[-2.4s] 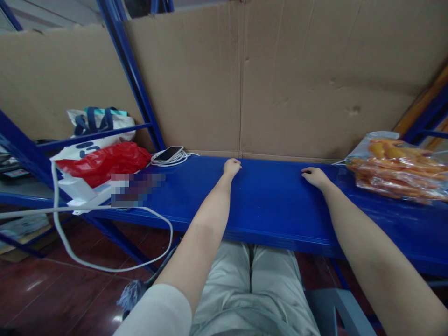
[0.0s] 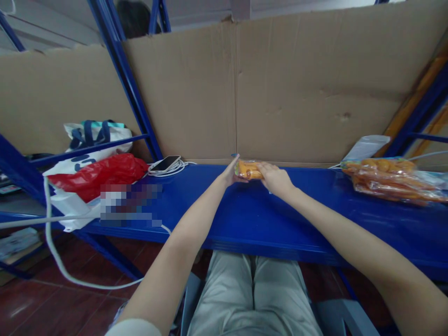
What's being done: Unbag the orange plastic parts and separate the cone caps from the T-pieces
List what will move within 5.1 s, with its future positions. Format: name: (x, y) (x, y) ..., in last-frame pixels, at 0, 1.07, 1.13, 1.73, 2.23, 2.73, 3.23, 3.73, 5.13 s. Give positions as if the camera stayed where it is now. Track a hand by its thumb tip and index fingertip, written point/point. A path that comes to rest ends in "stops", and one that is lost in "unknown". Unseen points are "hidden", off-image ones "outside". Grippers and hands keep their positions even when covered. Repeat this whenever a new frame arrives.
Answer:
clear plastic bag with colorful header: (250, 170) (252, 166) (253, 166) (261, 162) (259, 162) (252, 165) (251, 170) (253, 174) (266, 168)
bunch of orange plastic T-pieces with cone caps: (250, 170) (253, 166) (253, 166) (261, 162) (259, 163) (253, 165) (250, 170) (253, 174) (265, 167)
left hand: (239, 153)/(253, 165) (232, 157)/(240, 158) (232, 155)/(241, 158) unknown
right hand: (263, 175)/(254, 165) (268, 167)/(266, 166) (269, 166)/(268, 166) (284, 158)/(283, 160) (261, 173)/(272, 176) (264, 180)/(265, 175) (280, 169)/(280, 173) (279, 178)/(267, 178) (279, 170)/(269, 162)

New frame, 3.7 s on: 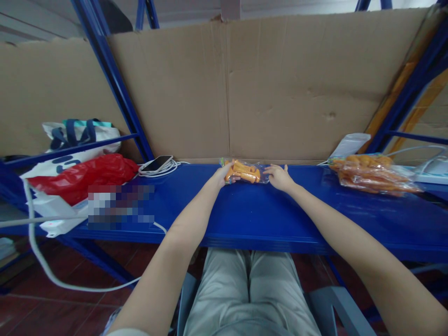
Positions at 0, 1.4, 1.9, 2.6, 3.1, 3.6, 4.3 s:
clear plastic bag with colorful header: (246, 172) (258, 165) (256, 165) (258, 154) (262, 145) (261, 143) (267, 148)
bunch of orange plastic T-pieces with cone caps: (246, 172) (258, 164) (257, 166) (257, 159) (262, 153) (262, 157) (266, 163)
left hand: (234, 161)/(240, 165) (245, 156)/(252, 165) (244, 169)/(244, 160) (241, 145)/(244, 148) (246, 136)/(249, 138) (250, 140)/(248, 136) (258, 149)/(258, 153)
right hand: (271, 175)/(260, 175) (270, 167)/(261, 160) (271, 160)/(271, 168) (269, 143)/(270, 147) (274, 129)/(273, 132) (278, 130)/(274, 134) (275, 144)/(277, 148)

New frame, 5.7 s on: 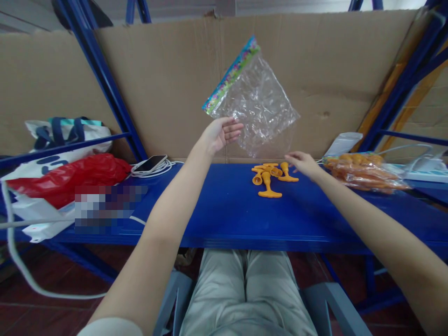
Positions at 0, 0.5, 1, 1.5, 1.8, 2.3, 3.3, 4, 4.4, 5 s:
clear plastic bag with colorful header: (253, 101) (242, 159) (240, 164) (237, 174) (235, 177) (234, 171) (225, 181) (204, 173) (188, 147) (177, 139)
left hand: (235, 119)/(239, 120) (232, 157)/(233, 152) (221, 165)/(233, 159) (225, 172)/(222, 163) (223, 172)/(224, 175) (218, 170)/(218, 172) (249, 195)/(243, 181) (219, 174)/(219, 169) (198, 152)/(196, 135) (198, 153)/(195, 142)
right hand: (282, 156)/(283, 158) (260, 176)/(256, 170) (266, 170)/(262, 167) (256, 176)/(247, 176) (256, 179)/(248, 180) (255, 182)/(248, 178) (255, 182)/(245, 174) (255, 183)/(246, 179) stops

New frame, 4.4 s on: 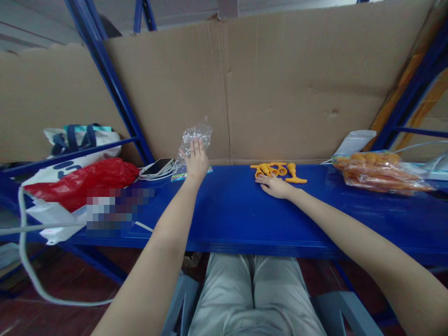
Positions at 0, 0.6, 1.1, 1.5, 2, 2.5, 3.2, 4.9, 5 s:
clear plastic bag with colorful header: (193, 149) (182, 142) (185, 166) (188, 167) stops
left hand: (203, 154)/(200, 137) (203, 156)/(199, 145) (203, 168)/(200, 167) (203, 164)/(201, 164) (213, 160)/(210, 157) (224, 169)/(224, 162) (228, 172)/(229, 165) stops
right hand: (261, 185)/(252, 183) (261, 185)/(252, 183) (261, 186)/(252, 184) (261, 185)/(252, 183) (260, 185)/(251, 184) (261, 182)/(252, 181) (333, 168)/(343, 161) (302, 191)/(292, 177) (309, 183)/(301, 169)

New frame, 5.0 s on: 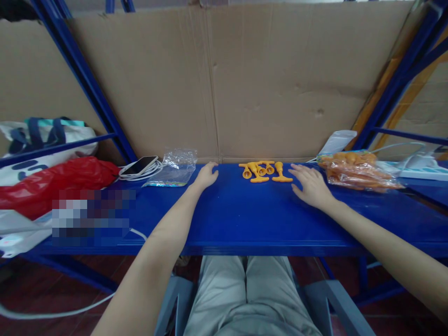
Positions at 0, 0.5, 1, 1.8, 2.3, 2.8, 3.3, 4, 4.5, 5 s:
clear plastic bag with colorful header: (351, 161) (351, 164) (379, 109) (235, 161) (244, 165) (235, 185) (236, 186) (228, 184) stops
bunch of orange plastic T-pieces with cone caps: (351, 160) (350, 164) (378, 110) (238, 161) (245, 166) (235, 185) (238, 186) (233, 184) stops
left hand: (216, 170)/(219, 165) (219, 171)/(222, 165) (223, 164)/(225, 161) (224, 161)/(230, 151) (225, 149)/(233, 151) (223, 169)/(214, 166) (239, 172)/(237, 162) (239, 177)/(234, 175) (240, 178)/(234, 177) (242, 180)/(237, 179)
right hand: (295, 182)/(288, 168) (340, 165)/(343, 163) (397, 109)/(396, 102) (259, 167)/(250, 159) (257, 165)/(261, 162) (251, 176)/(249, 172) (260, 178)/(261, 179) (252, 182)/(251, 178) (252, 175)/(251, 178) (255, 177)/(258, 180)

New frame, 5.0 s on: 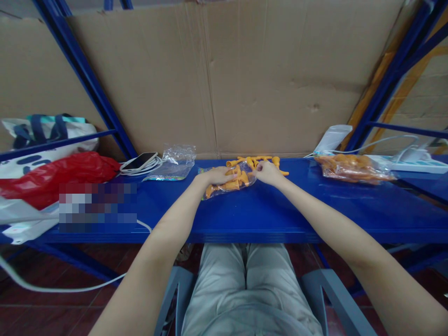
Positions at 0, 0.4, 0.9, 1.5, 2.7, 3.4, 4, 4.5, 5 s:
clear plastic bag with colorful header: (228, 180) (228, 182) (227, 185) (225, 183) (247, 137) (250, 116) (193, 104) (169, 164) (174, 164)
bunch of orange plastic T-pieces with cone caps: (230, 179) (230, 181) (230, 183) (228, 181) (245, 148) (245, 156) (242, 164) stops
left hand: (239, 175)/(234, 174) (238, 175)/(231, 173) (222, 172)/(213, 177) (218, 173)/(210, 179) (231, 127)/(232, 121) (235, 107)/(237, 104) (168, 98)/(173, 89) (148, 167)/(146, 164) (183, 165)/(179, 159)
right hand: (252, 172)/(255, 175) (255, 174)/(259, 176) (245, 168)/(247, 158) (227, 203)/(220, 193) (260, 117)/(263, 120) (267, 91)/(264, 97) (211, 101)/(205, 100) (186, 173)/(180, 176) (188, 180)/(180, 184)

